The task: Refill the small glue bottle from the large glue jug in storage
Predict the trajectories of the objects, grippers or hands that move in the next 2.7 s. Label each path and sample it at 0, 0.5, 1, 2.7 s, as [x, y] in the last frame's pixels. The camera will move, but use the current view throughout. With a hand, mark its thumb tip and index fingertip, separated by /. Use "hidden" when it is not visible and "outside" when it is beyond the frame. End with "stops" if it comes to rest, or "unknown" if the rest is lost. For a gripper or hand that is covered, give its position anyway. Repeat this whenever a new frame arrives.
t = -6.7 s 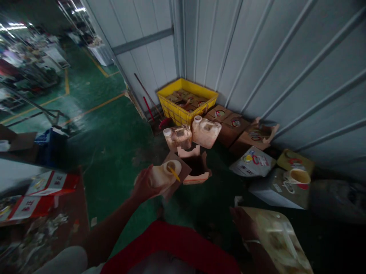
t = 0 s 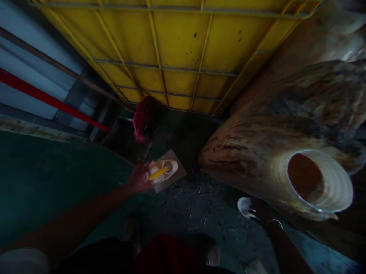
small white glue bottle with cardboard base: [162, 172] [158, 184] [166, 181] [164, 181]
yellow-handled brush: [159, 173] [164, 187] [174, 178] [179, 189]
white jug cap: [260, 219] [243, 209] stops
left hand: [154, 183]/[153, 162] [159, 190]/[162, 173] [163, 197]/[166, 175] [161, 195]/[167, 174]

